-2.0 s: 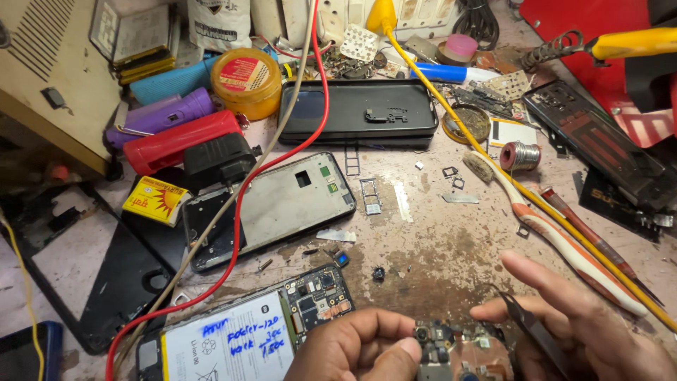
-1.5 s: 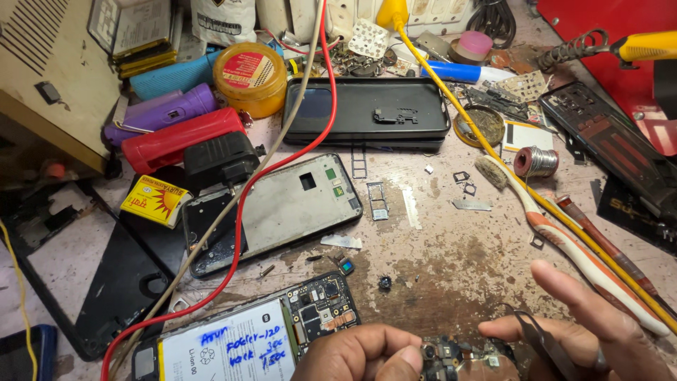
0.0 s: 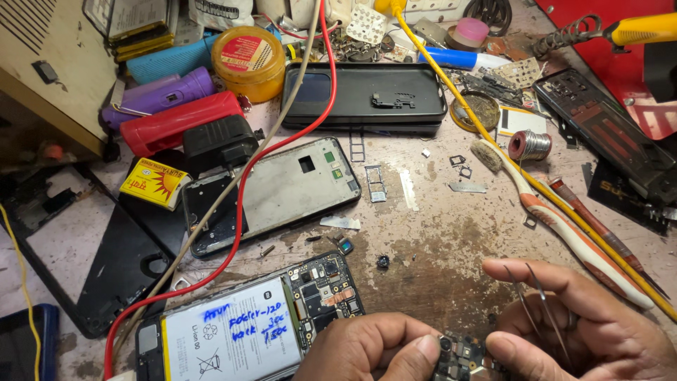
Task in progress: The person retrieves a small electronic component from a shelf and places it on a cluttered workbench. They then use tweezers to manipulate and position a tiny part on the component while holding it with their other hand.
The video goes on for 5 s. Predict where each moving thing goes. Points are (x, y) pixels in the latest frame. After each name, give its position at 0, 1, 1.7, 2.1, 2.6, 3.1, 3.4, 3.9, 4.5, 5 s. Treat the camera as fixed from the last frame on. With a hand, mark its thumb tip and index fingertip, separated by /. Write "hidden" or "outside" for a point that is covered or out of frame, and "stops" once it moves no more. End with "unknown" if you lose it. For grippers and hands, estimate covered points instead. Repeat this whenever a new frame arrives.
small phone circuit board: (469, 362) (477, 380) (478, 362) (477, 360) (479, 369) (478, 371) (478, 369) (478, 370) (477, 372) (472, 368)
curved metal tweezers: (542, 312) (547, 306) (545, 300) (543, 301) (544, 301) (543, 305) (540, 305) (537, 306) (535, 307) (531, 295)
tiny black camera module: (445, 344) (446, 339) (448, 326) (450, 323) (447, 330) (445, 333) (446, 331) (446, 331) (446, 333) (440, 332)
left hand: (429, 343)/(443, 355) (431, 340)/(451, 360) (433, 337)/(449, 340) (438, 343)/(451, 339) (436, 342)/(453, 353) (436, 342)/(454, 353) (437, 339)/(451, 356) (434, 336)/(451, 353) (433, 338)/(449, 357) (428, 334)/(444, 350)
right hand: (507, 346)/(505, 270) (505, 338)/(500, 265) (507, 333)/(502, 259) (505, 338)/(501, 262) (508, 341)/(502, 265) (507, 346)/(498, 265) (505, 344)/(497, 265) (507, 346)/(497, 266) (504, 344)/(498, 266) (535, 314)/(517, 261)

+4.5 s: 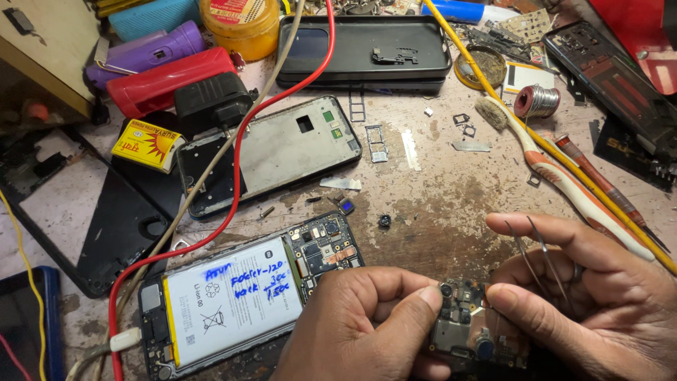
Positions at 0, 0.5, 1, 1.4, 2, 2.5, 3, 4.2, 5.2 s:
curved metal tweezers: (537, 262) (533, 252) (483, 289) (480, 287) (479, 292) (478, 291) (479, 293) stops
left hand: (434, 292)/(449, 311) (429, 289)/(444, 306) (433, 291)/(449, 310) (430, 293)/(446, 312) (432, 293)/(447, 312) (433, 295)/(445, 314) (433, 297)/(448, 313) (433, 293)/(446, 311) (429, 305)/(435, 316)
right hand: (505, 300)/(500, 224) (537, 270)/(520, 219) (524, 336)/(490, 294) (521, 335)/(484, 288) (521, 339)/(481, 289) (526, 335)/(485, 291) (521, 345)/(484, 300) (520, 346)/(478, 296) (520, 353)/(482, 315)

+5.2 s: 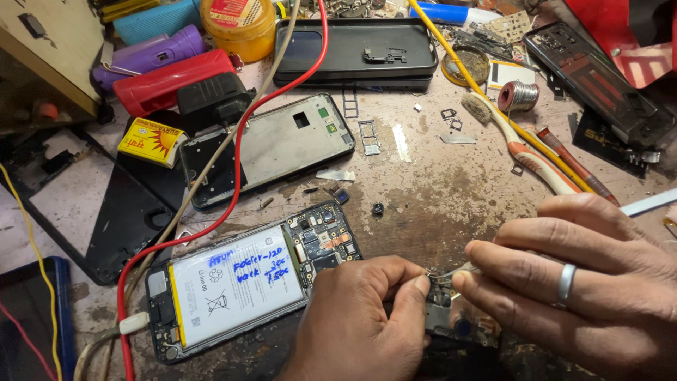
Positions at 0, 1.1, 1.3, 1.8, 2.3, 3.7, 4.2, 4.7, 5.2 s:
small phone circuit board: (461, 313) (464, 313) (463, 306) (461, 302) (463, 306) (462, 302) stops
curved metal tweezers: (461, 272) (472, 267) (487, 254) (524, 245) (408, 202) (483, 264) (472, 278) (471, 280) (461, 278)
left hand: (419, 283)/(425, 295) (427, 283)/(437, 301) (427, 278)/(435, 294) (426, 285)/(433, 290) (420, 294)/(432, 296) (422, 283)/(428, 286) (421, 283)/(427, 286) (422, 278)/(428, 282) (421, 280)/(427, 279)
right hand: (500, 321)/(466, 287) (532, 307)/(479, 268) (531, 283)/(505, 255) (474, 257)/(478, 209) (394, 224)/(391, 206) (508, 294)/(501, 269) (504, 325)/(489, 288) (508, 331)/(492, 290) (503, 333)/(482, 295)

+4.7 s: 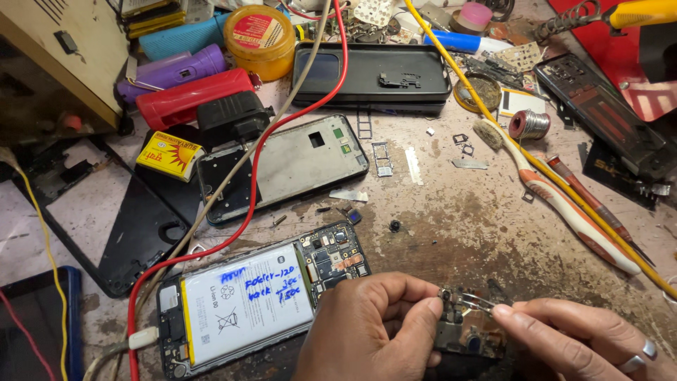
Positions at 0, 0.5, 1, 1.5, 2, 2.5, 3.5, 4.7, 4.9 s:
small phone circuit board: (471, 326) (470, 324) (470, 324) (470, 323) (475, 330) (473, 333) (478, 331) (455, 290) (455, 290)
curved metal tweezers: (481, 304) (472, 302) (473, 304) (470, 303) (471, 305) (470, 307) (482, 302) (537, 324) (468, 321)
tiny black camera module: (445, 295) (446, 294) (446, 294) (446, 295) (450, 301) (451, 305) (451, 309) (386, 300) (386, 300)
left hand: (435, 301)/(440, 304) (434, 303)/(439, 302) (434, 303)/(439, 302) (434, 303)/(441, 306) (437, 310)/(443, 310) (437, 311)/(442, 308) (435, 317)/(439, 314) (305, 360)/(270, 231) (317, 359)/(278, 233)
right hand: (520, 358)/(503, 315) (515, 360)/(494, 320) (511, 362)/(491, 322) (515, 363)/(489, 318) (535, 369)/(491, 324) (512, 351)/(488, 315) (517, 334)/(498, 295) (512, 310)/(496, 274) (477, 332)/(441, 282)

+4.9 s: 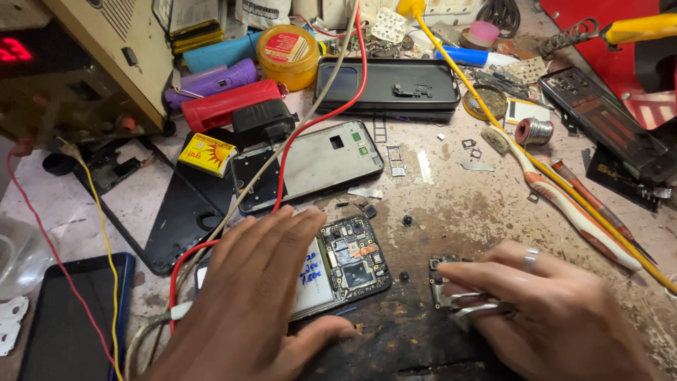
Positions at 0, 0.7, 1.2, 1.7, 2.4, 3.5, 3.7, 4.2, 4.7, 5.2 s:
curved metal tweezers: (478, 305) (558, 344) (543, 353) (487, 307) (468, 308) (472, 311) (468, 312) (464, 312) (466, 312) (460, 315)
tiny black camera module: (403, 276) (473, 303) (464, 311) (452, 293) (455, 297) (458, 301) (454, 300) (454, 299) (456, 303) (451, 303)
left hand: (343, 325)/(315, 212) (456, 296)/(470, 305) (450, 307)/(463, 308) (438, 287)/(453, 292) (439, 294)/(453, 295) (439, 297)/(458, 306) (436, 292)/(454, 305) (436, 293)/(453, 308) (440, 301)/(452, 302) (440, 305)/(447, 298)
right hand: (487, 316)/(454, 269) (487, 310)/(478, 276) (487, 335)/(481, 290) (498, 321)/(508, 286) (530, 334)/(511, 314) (502, 352)/(494, 316) (507, 353)/(500, 321) (503, 328)/(489, 328) (530, 323)/(510, 316) (508, 325)/(477, 323)

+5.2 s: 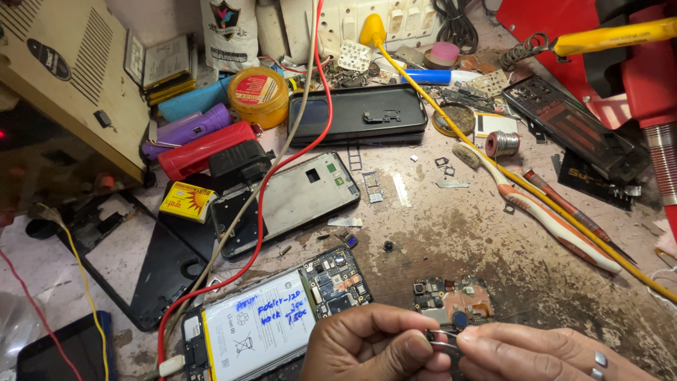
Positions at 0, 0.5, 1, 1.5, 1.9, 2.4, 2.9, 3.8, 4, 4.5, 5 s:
curved metal tweezers: (449, 341) (451, 340) (446, 336) (443, 341) (441, 342) (445, 345) (448, 350) (460, 364) (465, 362) (485, 371) (501, 379)
tiny black camera module: (428, 337) (430, 336) (429, 332) (424, 336) (423, 338) (427, 339) (428, 340) (438, 357) (436, 349) (445, 353) (446, 355)
left hand: (420, 338)/(428, 329) (416, 333)/(430, 334) (414, 332)/(429, 326) (418, 343)/(425, 326) (415, 340)/(425, 330) (420, 347)/(424, 326) (419, 345)/(427, 332) (421, 348)/(433, 353) (419, 340)/(432, 345) (425, 346)/(442, 351) (428, 345)/(442, 352)
right hand: (496, 348)/(467, 348) (490, 348)/(471, 344) (480, 342)/(470, 347) (480, 351)/(471, 346) (475, 351)/(461, 359) (476, 354)/(467, 358) outside/(455, 344) outside/(480, 374) outside/(479, 352) outside/(467, 347) (457, 376)/(468, 339)

